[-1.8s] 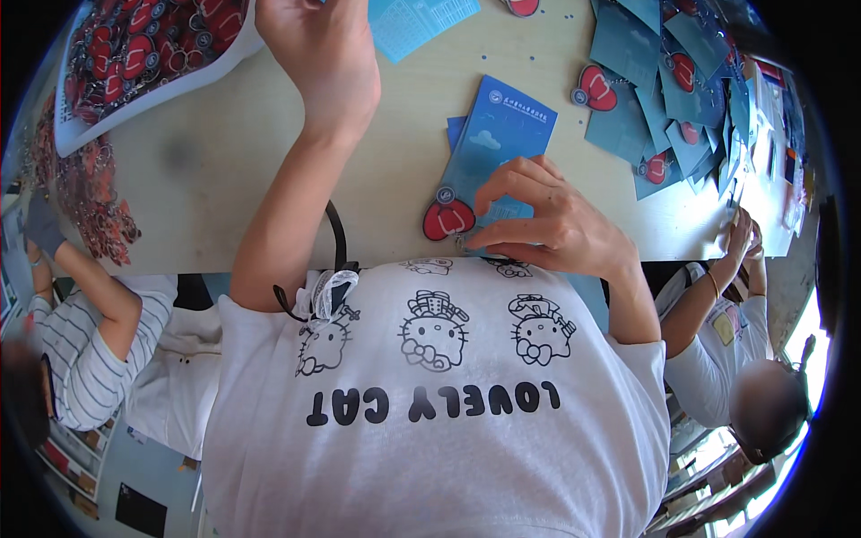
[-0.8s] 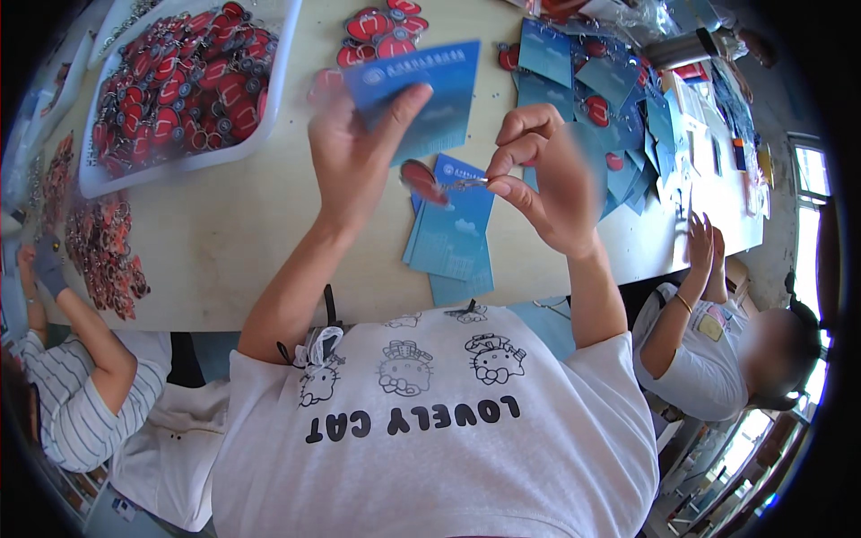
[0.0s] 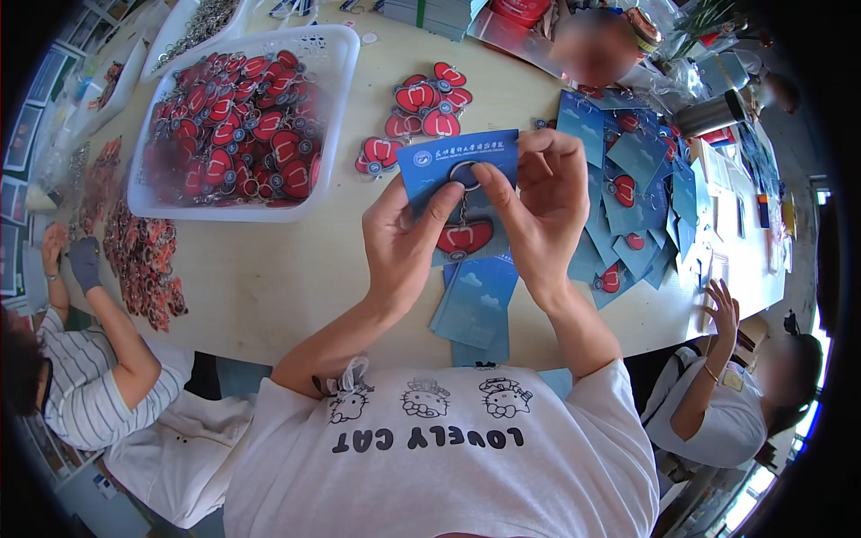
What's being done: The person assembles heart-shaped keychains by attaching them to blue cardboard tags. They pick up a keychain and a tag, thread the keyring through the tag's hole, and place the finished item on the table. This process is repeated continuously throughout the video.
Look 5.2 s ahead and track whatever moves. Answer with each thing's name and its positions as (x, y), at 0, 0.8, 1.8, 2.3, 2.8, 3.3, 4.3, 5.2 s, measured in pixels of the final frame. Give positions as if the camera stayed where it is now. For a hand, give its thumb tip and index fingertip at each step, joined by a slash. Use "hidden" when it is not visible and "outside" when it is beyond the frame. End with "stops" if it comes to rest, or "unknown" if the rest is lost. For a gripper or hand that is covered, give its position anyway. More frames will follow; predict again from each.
blue cardboard tag: (461, 186) (460, 191) (614, 157) stops
blue cardboard tag: (475, 301) (475, 301) (484, 286) (456, 258) (442, 264) (439, 179) (447, 188) (419, 168)
red heart keychain: (494, 170) (494, 170) (494, 170) (508, 160) (520, 167) (457, 205) (455, 231) (444, 219)
left hand: (454, 189)/(453, 161) (440, 180)/(444, 153) (478, 298)/(472, 239) (432, 232)/(435, 221) (428, 230)/(429, 214) (410, 176)/(411, 148) (430, 173)/(420, 142) (401, 179)/(388, 158)
right hand: (480, 172)/(507, 141) (474, 176)/(477, 168) (489, 184)/(488, 144) (513, 154)/(501, 141) (519, 151)/(518, 142) (462, 182)/(471, 169) (453, 180)/(463, 144) (442, 208)/(436, 167)

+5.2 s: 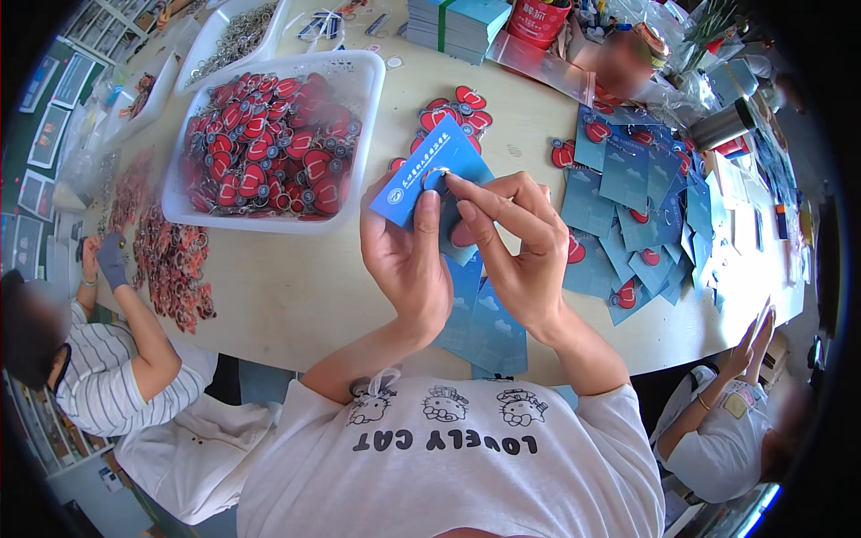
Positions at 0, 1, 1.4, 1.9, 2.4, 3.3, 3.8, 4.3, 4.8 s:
blue cardboard tag: (436, 186) (455, 186) (480, 217) (525, 198) (590, 140) stops
red heart keychain: (463, 234) (471, 235) (476, 260) (496, 228) (558, 150) hidden hidden hidden hidden
blue cardboard tag: (460, 307) (460, 307) (460, 307) (460, 307) (449, 315) (444, 333) (441, 178) (454, 181) (446, 185)
red heart keychain: hidden hidden hidden hidden hidden (485, 181) (476, 210) (473, 228) (463, 232)
left hand: (423, 197)/(411, 178) (437, 189)/(429, 169) (459, 201)/(457, 187) (463, 239)/(448, 193) (449, 298)/(429, 250) (432, 324)/(438, 309) (436, 179)/(428, 151) (447, 180)/(445, 153) (443, 178)/(429, 147)
right hand: (461, 224)/(455, 186) (468, 191)/(481, 185) (485, 217)/(491, 208) (539, 182)/(536, 178) (455, 157)/(450, 139) (513, 148)/(500, 150) (484, 164)/(489, 165) (484, 163)/(520, 123) (463, 175)/(470, 149)

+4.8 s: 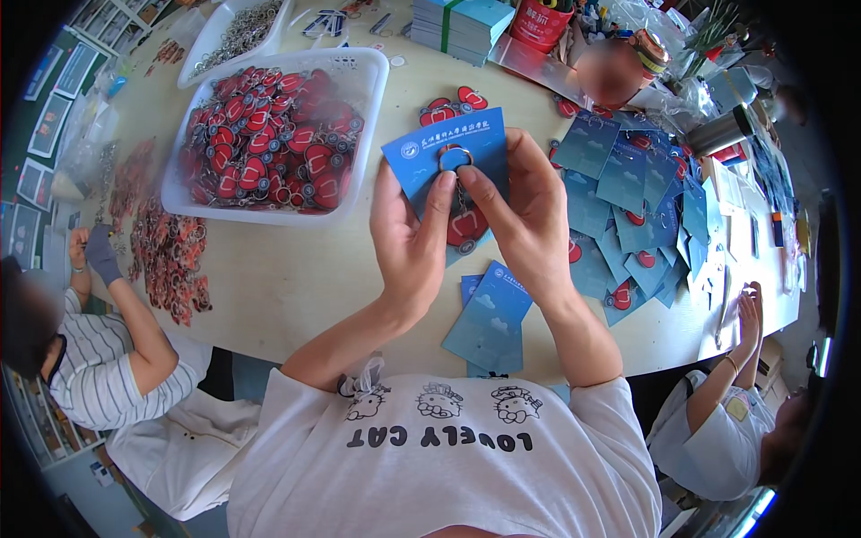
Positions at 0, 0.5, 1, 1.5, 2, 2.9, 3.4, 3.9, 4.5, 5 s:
blue cardboard tag: (451, 175) (441, 173) (441, 174) (449, 184) (584, 197) (632, 177) stops
red heart keychain: (464, 226) (462, 225) (457, 204) (476, 226) (541, 194) (638, 169) stops
blue cardboard tag: (488, 315) (488, 315) (488, 315) (488, 315) (488, 315) (488, 315) (488, 315) (488, 315) (492, 315) (460, 278)
red heart keychain: hidden hidden hidden hidden hidden (422, 146) (422, 146) (422, 146) (545, 192) (535, 265)
overlapping red heart keychains: (410, 171) (410, 171) (410, 171) (410, 171) (410, 171) hidden hidden (411, 194) stops
left hand: (446, 173)/(434, 142) (440, 180)/(430, 156) (443, 187)/(434, 159) (444, 178)/(434, 149) (463, 216)/(465, 199) (445, 212)/(432, 188) (430, 201)/(430, 184) (491, 289)/(468, 248) (492, 283)/(487, 267) (450, 228)/(451, 226)
right hand: (466, 170)/(473, 146) (474, 192)/(475, 163) (467, 188)/(466, 168) (464, 179)/(480, 173) (596, 187)/(595, 186) (472, 187)/(464, 155) (489, 167)/(491, 150) (460, 181)/(453, 167) (559, 165)/(547, 162) (528, 212)/(523, 212)

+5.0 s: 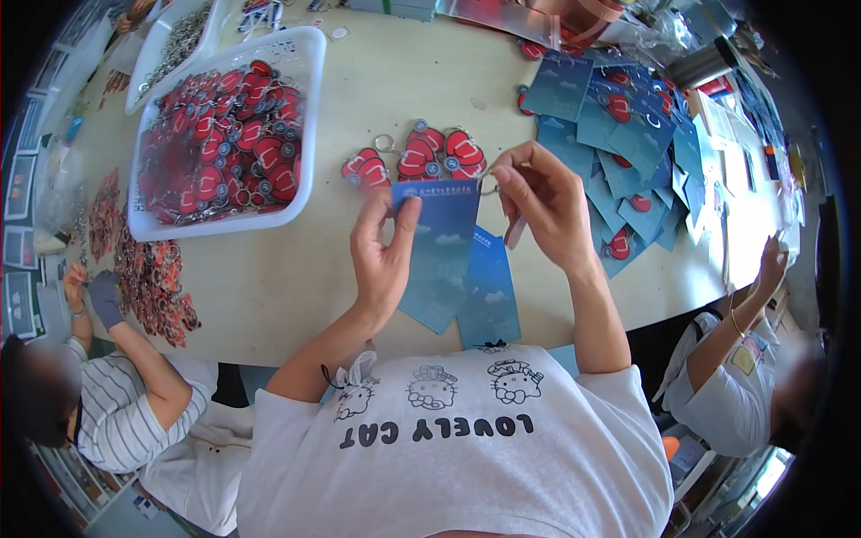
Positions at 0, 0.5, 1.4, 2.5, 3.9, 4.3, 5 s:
blue cardboard tag: (436, 253) (447, 163) (628, 119) hidden hidden hidden hidden
red heart keychain: (515, 229) (477, 185) (596, 132) hidden hidden hidden hidden
blue cardboard tag: hidden (450, 275) (448, 264) (330, 154) (667, 127) hidden hidden
red heart keychain: hidden hidden hidden (437, 152) (629, 111) hidden hidden
blue cardboard tag: hidden hidden hidden (426, 284) (458, 273) (456, 307) (383, 193)
red heart keychain: (463, 148) (463, 148) (463, 148) (463, 148) (463, 148) (463, 148) (474, 110)
left hand: (417, 200)/(419, 197) (434, 156)/(432, 137) (458, 250)/(433, 204) (334, 158)/(324, 142) (466, 281)/(445, 229) (462, 295)/(452, 267) (359, 174)/(355, 164)
right hand: (500, 169)/(496, 170) (462, 138)/(471, 135) (650, 108)/(671, 92) (444, 121)/(428, 104) (673, 101)/(700, 94) (482, 199)/(474, 178) (488, 153)/(490, 134)

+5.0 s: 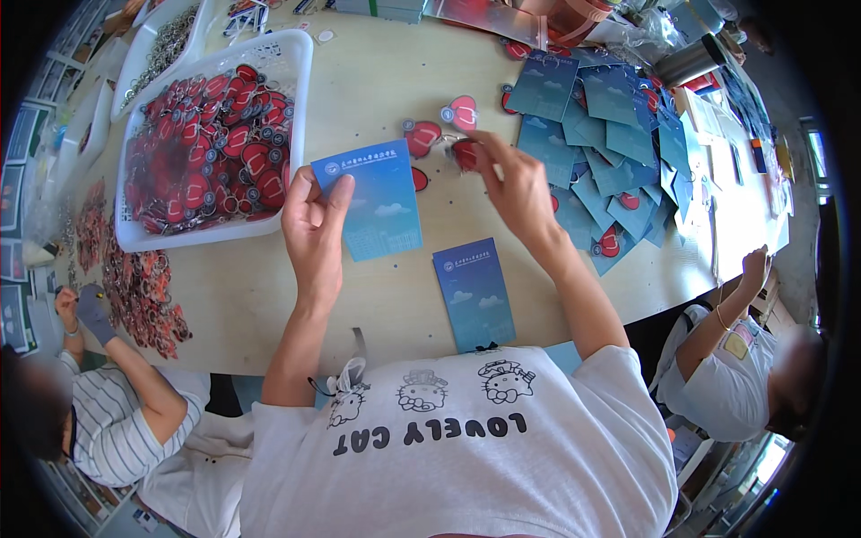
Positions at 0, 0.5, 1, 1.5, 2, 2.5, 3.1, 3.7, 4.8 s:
blue cardboard tag: (373, 199) (382, 198) (381, 158) (459, 150) (449, 166) (662, 116) (644, 129) stops
red heart keychain: (422, 137) (422, 137) (448, 202) (453, 196) (450, 221) (651, 132) (640, 125) stops
blue cardboard tag: (474, 295) (474, 295) (474, 295) (474, 295) (474, 295) (474, 295) (464, 287) (462, 206) (465, 205)
red heart keychain: (465, 153) (490, 163) (492, 167) (492, 167) (492, 167) (492, 167) (491, 165) (456, 248) (469, 258)
left hand: (348, 180)/(343, 170) (357, 179)/(353, 173) (364, 141)/(360, 138) (428, 145)/(432, 128) (437, 156)/(424, 124) (473, 293)/(465, 242) (449, 258)/(441, 247) (452, 180)/(448, 170) (457, 192)/(435, 154)
right hand: (475, 155)/(477, 137) (478, 168)/(479, 150) (456, 163)/(464, 151) (462, 135)/(494, 103) (470, 154)/(482, 96) (680, 107)/(704, 93) (516, 202)/(521, 192) (478, 198)/(488, 186) (476, 201)/(498, 129)

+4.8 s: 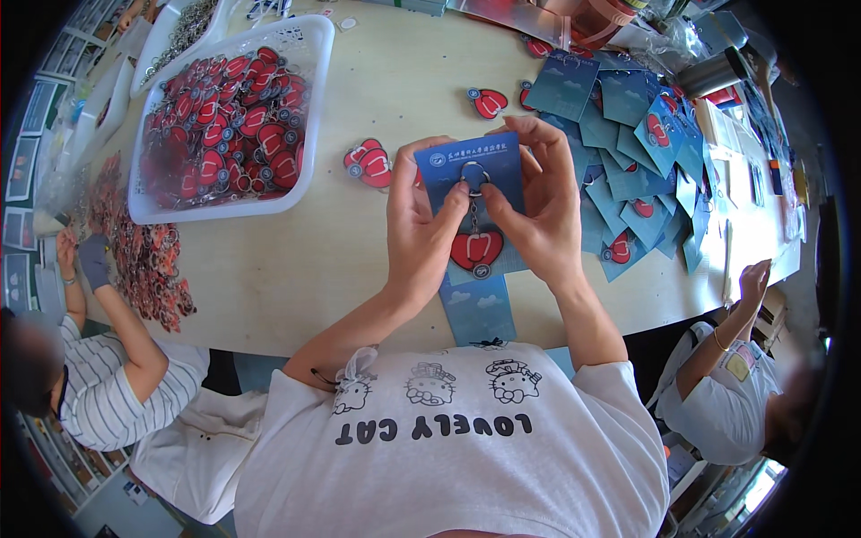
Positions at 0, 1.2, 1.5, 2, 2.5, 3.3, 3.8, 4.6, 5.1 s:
blue cardboard tag: (475, 195) (650, 130) (650, 130) (650, 130) (650, 130) (650, 130) hidden hidden hidden
red heart keychain: (476, 249) (650, 124) (650, 124) (650, 124) (650, 124) (650, 124) hidden hidden hidden
blue cardboard tag: (478, 309) (483, 295) (486, 296) (486, 296) (411, 158) (453, 170) (651, 129) stops
red heart keychain: (490, 102) (486, 101) (490, 116) (482, 121) (509, 213) (463, 227) (629, 121) (648, 121) (648, 121)
red heart keychain: (420, 171) (420, 171) (420, 171) (420, 171) (420, 171) (420, 171) (420, 171) (411, 164) (439, 134)
blue cardboard tag: hidden hidden hidden (480, 253) (463, 253) (463, 253) (463, 253) (472, 242) (455, 240)
left hand: (468, 182)/(449, 143) (475, 283)/(481, 263) (478, 296)/(487, 263) (477, 286)/(473, 275) (395, 149)/(386, 146) (448, 167)/(429, 136) (478, 275)/(462, 212) (460, 282)/(450, 198) (455, 276)/(464, 191)
right hand: (488, 193)/(513, 122) (493, 113)/(492, 84) (511, 111)/(503, 93) (506, 150)/(508, 134) (506, 153)/(510, 147) (474, 160)/(499, 110) (666, 109)/(687, 92) (428, 180)/(409, 153) (463, 125)/(462, 104)

